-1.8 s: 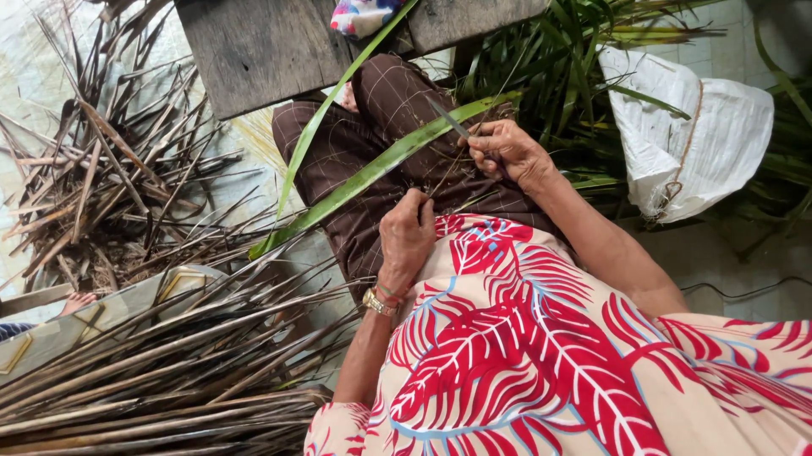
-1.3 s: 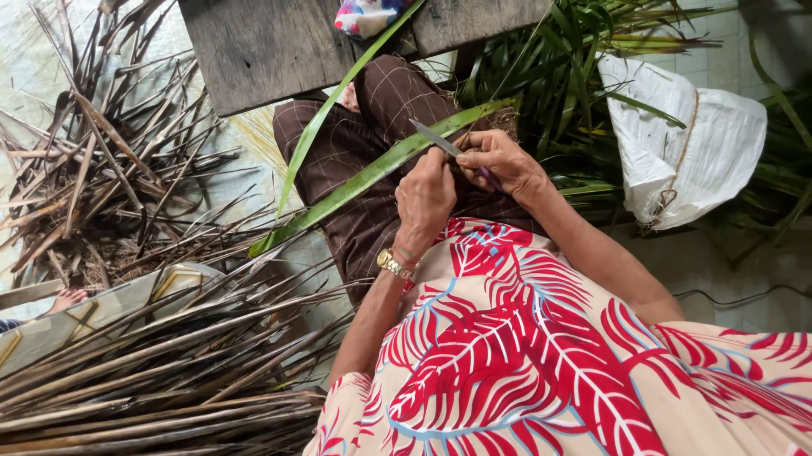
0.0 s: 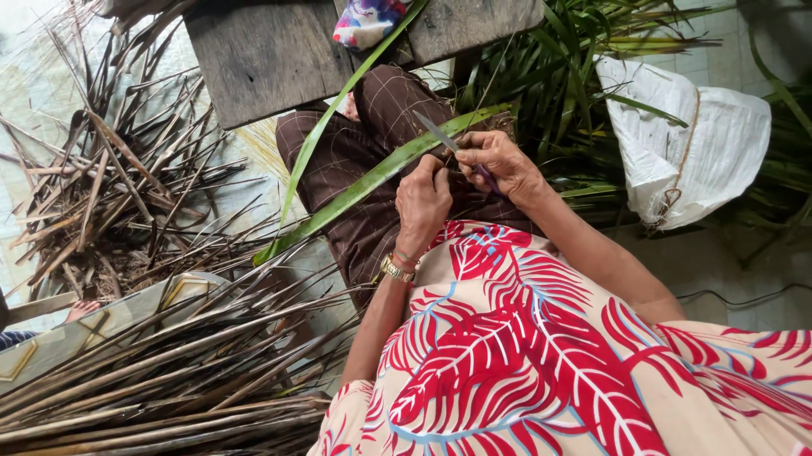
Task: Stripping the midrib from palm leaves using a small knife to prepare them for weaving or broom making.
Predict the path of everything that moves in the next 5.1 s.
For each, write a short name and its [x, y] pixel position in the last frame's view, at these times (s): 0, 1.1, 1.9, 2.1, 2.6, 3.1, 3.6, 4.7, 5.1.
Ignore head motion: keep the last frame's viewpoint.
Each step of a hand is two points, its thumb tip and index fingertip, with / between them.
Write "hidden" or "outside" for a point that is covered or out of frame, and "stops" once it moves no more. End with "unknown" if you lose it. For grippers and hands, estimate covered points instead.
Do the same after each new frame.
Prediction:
small knife with purple handle: [459, 151] [499, 127] [488, 141] [507, 124] [459, 173] [483, 156] [453, 175] [473, 159] [502, 124]
thin palm leaf midrib: [476, 117] [481, 133] [485, 132] [495, 122] [479, 131] [476, 133] [475, 140] [474, 141] [484, 136]
left hand: [443, 173]/[441, 172] [413, 218]/[412, 215] [429, 203]/[428, 207] [424, 209]/[421, 212] [441, 182]/[442, 185] [438, 195]/[438, 199] [437, 190]/[438, 194] [432, 208]/[437, 215] [430, 213]/[431, 221]
right hand: [456, 154]/[459, 146] [490, 126]/[492, 121] [484, 136]/[485, 130] [502, 112]/[501, 111] [457, 172]/[452, 159] [479, 143]/[478, 137] [459, 174]/[453, 159] [474, 156]/[466, 151] [497, 120]/[489, 119]

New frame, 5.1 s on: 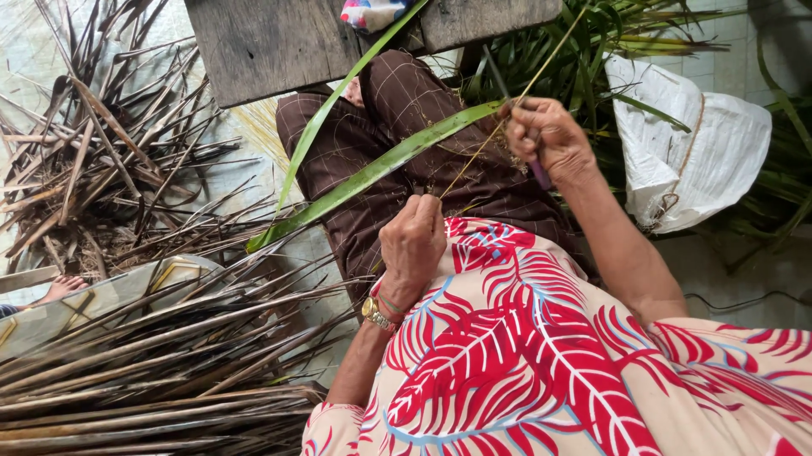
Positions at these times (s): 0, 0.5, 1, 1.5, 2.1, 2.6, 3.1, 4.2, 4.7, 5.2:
small knife with purple handle: [516, 117] [468, 167] [520, 119] [497, 134] [479, 164] [558, 89] [491, 154] [503, 136] [548, 96] [506, 143]
left hand: [438, 204]/[439, 212] [446, 189]/[447, 199] [431, 209]/[430, 212] [460, 173]/[463, 177] [462, 176]/[468, 181] [443, 199]/[449, 203] [456, 182]/[464, 188] [452, 192]/[460, 201] [444, 205]/[450, 212] [472, 171]/[479, 171]
right hand: [511, 112]/[503, 111] [472, 170]/[466, 158] [517, 114]/[511, 107] [497, 134]/[495, 124] [481, 166]/[476, 152] [549, 82]/[539, 81] [487, 156]/[482, 144] [503, 141]/[499, 127] [542, 91]/[533, 90] [507, 140]/[503, 133]

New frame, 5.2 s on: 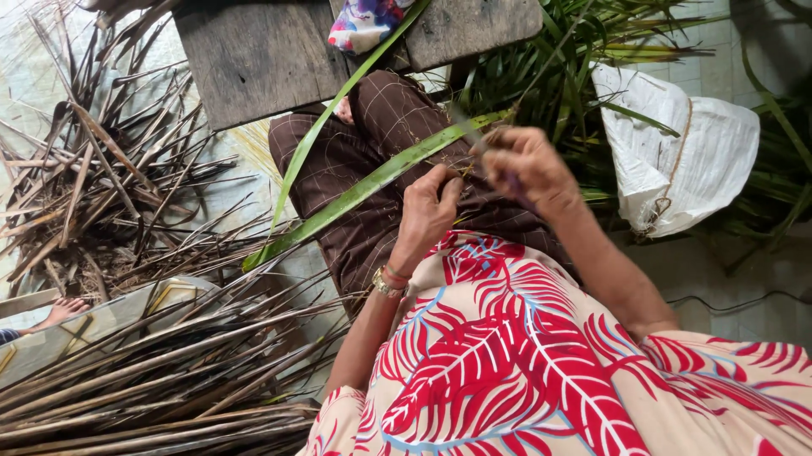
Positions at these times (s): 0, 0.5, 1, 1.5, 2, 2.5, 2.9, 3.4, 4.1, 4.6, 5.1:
small knife with purple handle: [488, 156] [518, 128] [559, 95] [503, 148] [561, 96] [574, 79] [642, 61] [657, 75] [488, 173] [538, 121] [593, 87]
thin palm leaf midrib: [480, 152] [488, 154] [490, 162] [483, 167] [485, 170] [488, 178] [472, 180] [437, 173] [469, 175] [478, 174] [471, 186]
left hand: [456, 185]/[463, 184] [443, 208]/[448, 211] [433, 224]/[433, 228] [447, 208]/[452, 211] [432, 233]/[433, 236] [436, 237]/[436, 241] [414, 236]/[416, 239] [425, 204]/[424, 201] [457, 186]/[461, 192] [447, 208]/[451, 215] [435, 228]/[436, 228]
right hand: [489, 154]/[485, 147] [516, 126]/[510, 120] [560, 89]/[550, 90] [503, 150]/[499, 145] [562, 91]/[551, 92] [570, 80]/[560, 79] [639, 35]/[635, 40] [642, 62]/[649, 59] [490, 170]/[483, 160] [539, 115]/[530, 105] [593, 69]/[582, 66]

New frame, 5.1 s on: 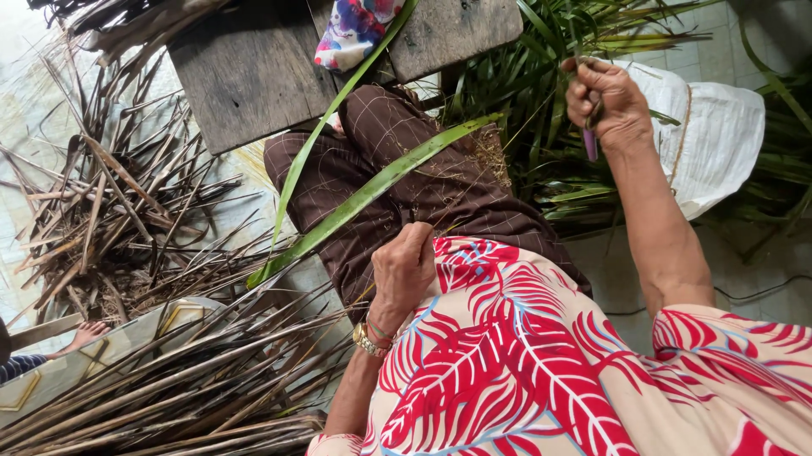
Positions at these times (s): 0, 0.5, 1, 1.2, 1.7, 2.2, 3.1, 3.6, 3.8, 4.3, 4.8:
small knife with purple handle: [581, 84] [620, 59] [559, 88] [490, 164] [470, 178] [501, 143] [493, 155] [477, 170] [455, 199] [495, 160] [508, 146]
thin palm leaf midrib: [463, 193] [457, 200] [444, 185] [450, 187] [456, 193] [453, 195] [450, 197] [442, 199] [441, 201] [442, 207] [440, 210]
left hand: [429, 237]/[429, 237] [424, 239]/[426, 239] [427, 215]/[428, 214] [436, 211]/[440, 213] [440, 220]/[447, 224] [434, 230]/[437, 232] [437, 216]/[439, 221] [431, 214]/[433, 218] [437, 207]/[438, 211] [430, 221]/[431, 225] [423, 239]/[426, 240]
right hand: [580, 66]/[568, 63] [618, 29]/[609, 28] [558, 102]/[554, 90] [493, 165]/[484, 153] [472, 181]/[465, 172] [495, 145]/[493, 138] [490, 156]/[493, 150] [479, 172]/[475, 163] [456, 201]/[451, 189] [493, 159]/[484, 147] [508, 143]/[506, 134]

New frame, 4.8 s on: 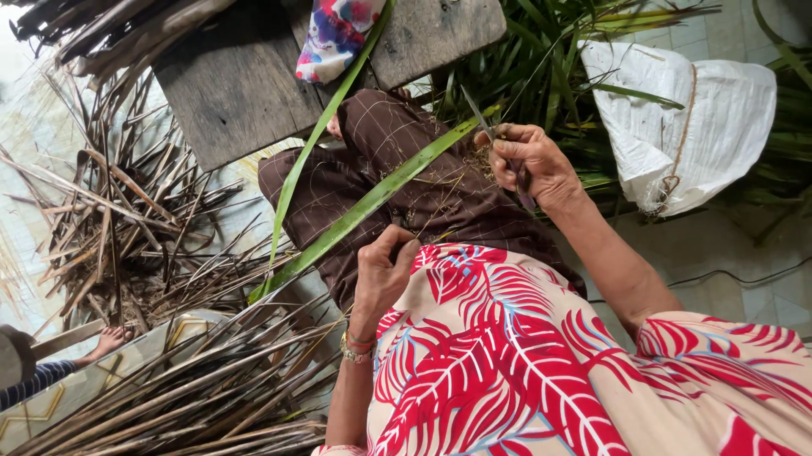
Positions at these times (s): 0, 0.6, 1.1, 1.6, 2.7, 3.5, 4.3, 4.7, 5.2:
small knife with purple handle: [497, 146] [523, 119] [517, 121] [529, 114] [565, 110] [462, 181] [474, 157] [476, 164] [487, 156]
thin palm leaf midrib: [431, 215] [415, 236] [417, 229] [412, 235] [124, 374] [262, 259] [361, 228] [432, 194] [444, 204]
left hand: [415, 246]/[418, 247] [396, 262]/[400, 267] [395, 265]/[397, 270] [394, 270]/[396, 275] [95, 404]/[130, 397] [133, 328]/[141, 326] [431, 192]/[424, 178] [431, 199]/[433, 200] [433, 213]/[444, 226]
right hand: [497, 143]/[494, 134] [521, 115]/[510, 109] [518, 115]/[512, 109] [529, 101]/[521, 95] [563, 120]/[555, 105] [458, 180]/[443, 172] [471, 153]/[463, 147] [473, 166]/[467, 154] [486, 159]/[481, 147]

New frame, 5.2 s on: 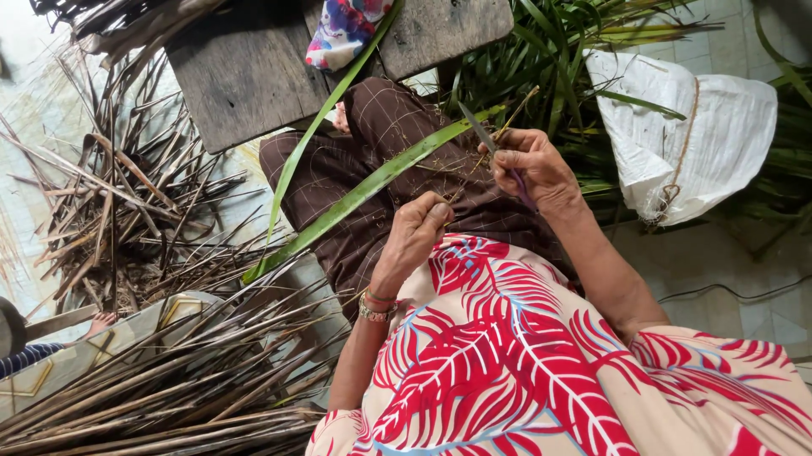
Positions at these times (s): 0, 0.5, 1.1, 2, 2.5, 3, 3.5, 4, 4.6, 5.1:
small knife with purple handle: [497, 153] [529, 114] [475, 174] [520, 126] [488, 155] [538, 114] [540, 120] [488, 159] [542, 98] [470, 179]
thin palm leaf midrib: [453, 199] [455, 209] [457, 177] [438, 166] [465, 171] [458, 201] [448, 177] [462, 178] [450, 205] [463, 176]
left hand: [441, 207]/[451, 220] [448, 217]/[455, 229] [458, 181]/[458, 184] [437, 172]/[436, 175] [460, 176]/[468, 182] [452, 205]/[461, 215] [440, 186]/[448, 192] [456, 184]/[463, 189] [447, 209]/[450, 212] [451, 185]/[462, 191]
right hand: [497, 157]/[492, 144] [531, 108]/[529, 102] [476, 175]/[471, 161] [523, 131]/[516, 114] [490, 158]/[484, 143] [536, 108]/[530, 105] [539, 126]/[535, 113] [486, 160]/[482, 148] [538, 97]/[534, 93] [473, 180]/[467, 165]

